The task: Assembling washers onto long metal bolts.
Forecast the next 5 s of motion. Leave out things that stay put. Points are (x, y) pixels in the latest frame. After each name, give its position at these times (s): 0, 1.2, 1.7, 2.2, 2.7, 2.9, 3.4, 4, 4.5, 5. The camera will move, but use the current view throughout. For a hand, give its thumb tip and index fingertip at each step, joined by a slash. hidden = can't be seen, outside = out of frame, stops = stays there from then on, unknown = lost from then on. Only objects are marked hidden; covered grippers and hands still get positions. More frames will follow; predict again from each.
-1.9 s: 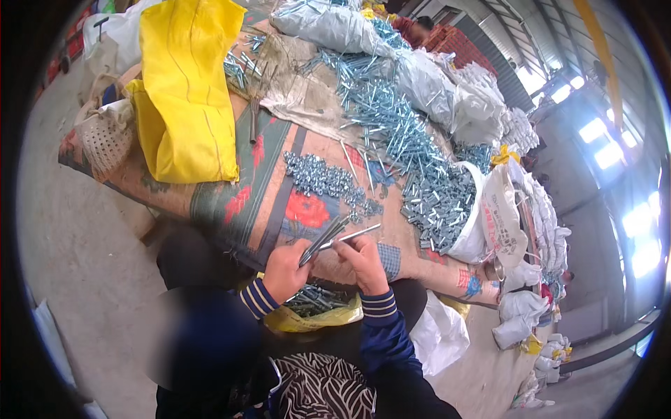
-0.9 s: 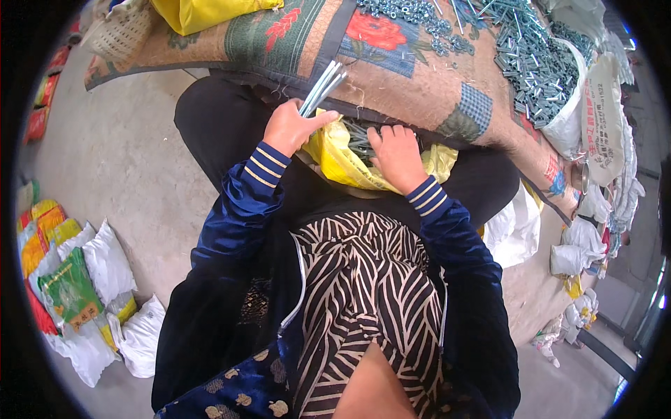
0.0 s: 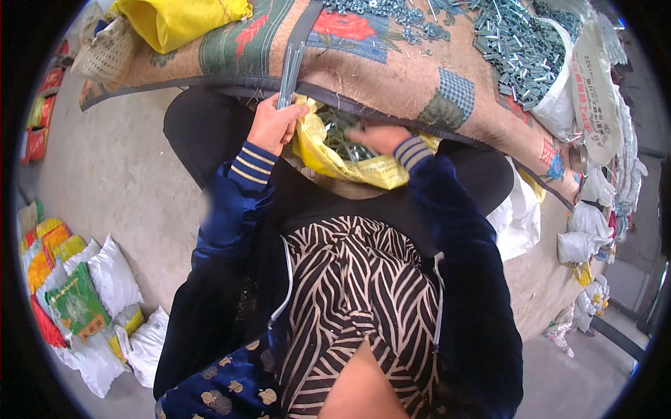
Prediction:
bunch of long metal bolts: (290, 75) (292, 64) (299, 94) (254, 99) (328, 59) (374, 76) (375, 2) (364, 2) (373, 20) (378, 11)
open yellow sack of assembled bolts: (351, 150) (356, 135) (360, 156) (360, 145) (366, 153) stops
left hand: (308, 108)/(298, 102) (310, 97)/(304, 95) (306, 128)/(301, 123) (268, 120)/(276, 127) (337, 80)/(360, 94) (382, 96)/(391, 108) (383, 20)/(393, 27) (375, 18)/(388, 24) (381, 35)/(393, 42) (387, 33)/(395, 39)
right hand: (349, 133)/(351, 103) (422, 124)/(419, 125) (413, 154)/(418, 144) (429, 145)/(442, 140) (385, 80)/(387, 69) (390, 42)/(385, 40) (492, 47)/(495, 43) (476, 63)/(480, 55) (470, 28)/(462, 25) (449, 4)/outside

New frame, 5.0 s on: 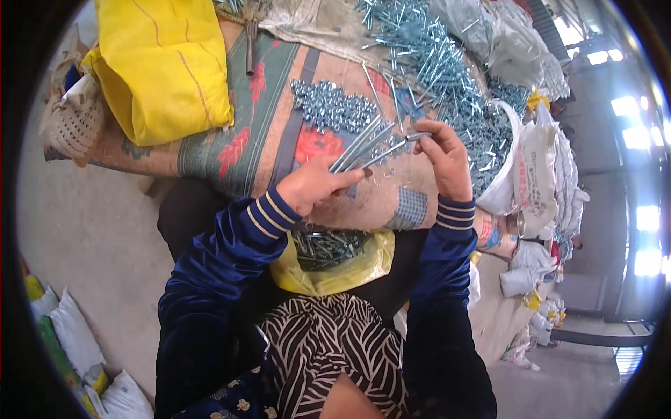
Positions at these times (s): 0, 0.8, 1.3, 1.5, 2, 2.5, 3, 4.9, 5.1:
bunch of long metal bolts: (356, 147) (325, 127) (314, 125) (318, 126) (334, 141) (337, 147) (321, 133) (342, 152) (342, 154)
long metal bolt: (382, 156) (368, 141) (356, 130) (359, 133) (372, 160) (371, 163) (365, 148) (386, 163) (384, 167)
left hand: (363, 177)/(367, 177) (345, 156)/(347, 162) (334, 150)/(332, 151) (337, 148)/(337, 149) (347, 168)/(345, 172) (351, 174)/(348, 177) (342, 162)/(338, 161) (350, 177)/(347, 175) (348, 180)/(345, 178)
right hand: (422, 141)/(415, 127) (413, 158)/(414, 152) (408, 164)/(412, 163) (391, 178)/(394, 171) (407, 154)/(407, 148) (401, 154)/(403, 141) (398, 146)/(402, 140) (398, 150)/(389, 142) (386, 152)/(381, 151)

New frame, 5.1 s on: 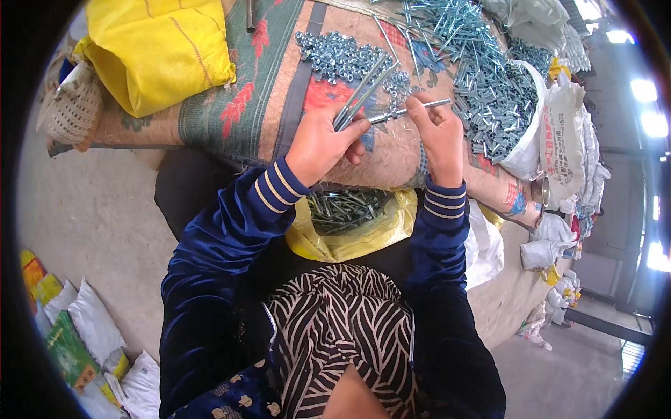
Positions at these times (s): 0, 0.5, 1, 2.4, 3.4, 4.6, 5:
bunch of long metal bolts: (360, 96) (362, 97) (376, 111) (368, 113) (339, 88) (353, 103) (356, 105)
long metal bolt: hidden hidden hidden (395, 132) (372, 97) (388, 124) (392, 126)
left hand: (368, 124)/(364, 123) (369, 124)/(366, 125) (373, 134)/(368, 134) (380, 148)/(381, 153) (358, 111)/(362, 119) (368, 132)/(365, 137) (372, 137)/(370, 142)
right hand: (408, 95)/(402, 95) (410, 97)/(409, 91) (390, 121)/(389, 122) (409, 129)/(407, 109) (442, 119)/(442, 116) (433, 115)/(434, 112) (418, 114)/(418, 111)

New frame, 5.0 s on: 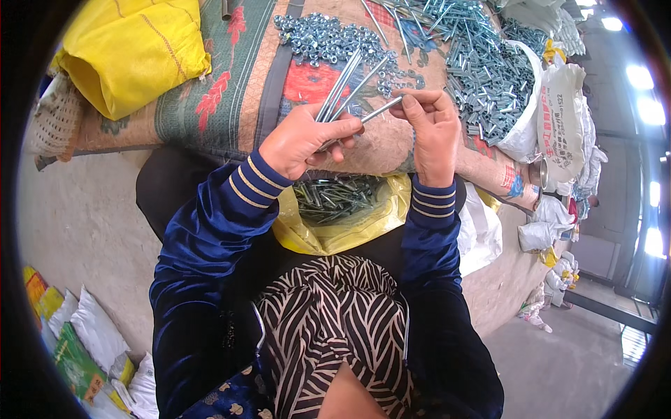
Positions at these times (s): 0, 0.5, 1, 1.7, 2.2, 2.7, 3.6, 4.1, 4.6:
bunch of long metal bolts: (340, 89) (323, 71) (329, 82) (339, 82) (340, 86) (344, 88) (341, 94) (350, 107) (325, 87)
long metal bolt: (380, 110) (372, 81) (373, 99) (396, 87) (398, 96) (396, 97) hidden hidden hidden
long metal bolt: hidden hidden hidden hidden hidden hidden (358, 88) (377, 112) (370, 99)
left hand: (358, 123)/(357, 129) (354, 102)/(357, 108) (351, 115)/(348, 116) (354, 106)/(360, 124) (355, 119)/(352, 120) (355, 120)/(351, 120) (345, 116)/(355, 122) (361, 136)/(366, 137) (344, 115)/(348, 122)
right hand: (407, 97)/(408, 93) (413, 82)/(418, 70) (402, 90)/(398, 86) (400, 81)/(394, 76) (409, 79)/(400, 74) (404, 86)/(396, 78) (448, 91)/(453, 87) (426, 92)/(423, 81) (403, 115)/(403, 104)

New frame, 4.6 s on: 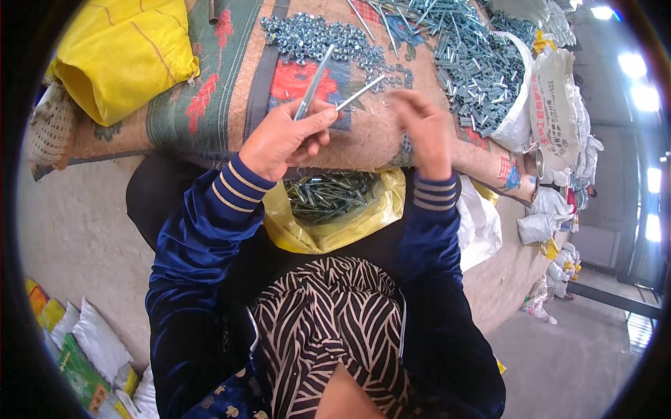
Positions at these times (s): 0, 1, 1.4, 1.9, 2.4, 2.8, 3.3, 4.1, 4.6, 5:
bunch of long metal bolts: (313, 84) (311, 82) (320, 87) (302, 81) (323, 85) (331, 93) (329, 86) (336, 92) (347, 96) (344, 94)
long metal bolt: (359, 93) (356, 92) (360, 99) (348, 85) (367, 100) (379, 94) (385, 96) (386, 101) stops
right hand: (393, 110)/(393, 99) (399, 78)/(399, 75) (393, 86)/(394, 72) (375, 86)/(380, 83) (388, 89)/(388, 79) (375, 95)/(369, 89) (389, 86)/(381, 80) (377, 96)/(371, 89) (378, 103)/(374, 87) (373, 106)/(371, 96)

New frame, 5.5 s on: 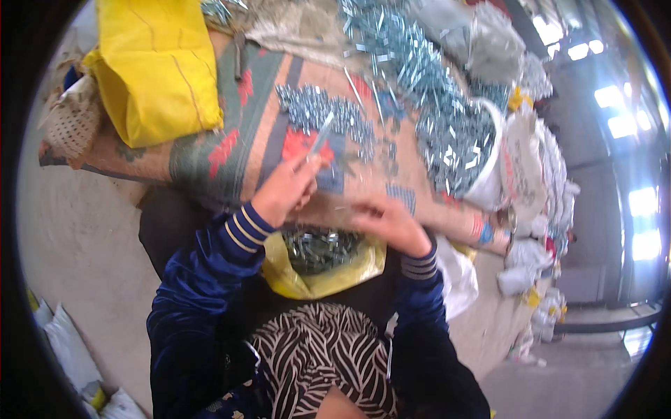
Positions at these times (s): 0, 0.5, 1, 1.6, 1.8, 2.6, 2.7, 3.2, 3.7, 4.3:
bunch of long metal bolts: (320, 139) (317, 145) (338, 156) (328, 154) (322, 141) (308, 135) (312, 133) (306, 136) (311, 136) (330, 155)
long metal bolt: hidden hidden (354, 159) (349, 170) (349, 150) (333, 138) (336, 137) (330, 140) (335, 141) (354, 165)
left hand: (319, 162)/(326, 168) (321, 164)/(327, 164) (338, 177)/(340, 181) (331, 164)/(341, 176) (326, 161)/(330, 173) (320, 157)/(322, 159) (322, 156)/(323, 159) (319, 158)/(319, 161) (322, 160)/(321, 165) (338, 181)/(334, 182)
right hand: (361, 213)/(360, 202) (419, 152)/(423, 148) (393, 147)/(386, 142) (333, 191)/(337, 184) (404, 162)/(402, 156) (376, 161)/(378, 162) (372, 160)/(374, 160) (372, 159)/(374, 152) (378, 167)/(377, 162) (377, 158)/(378, 148)

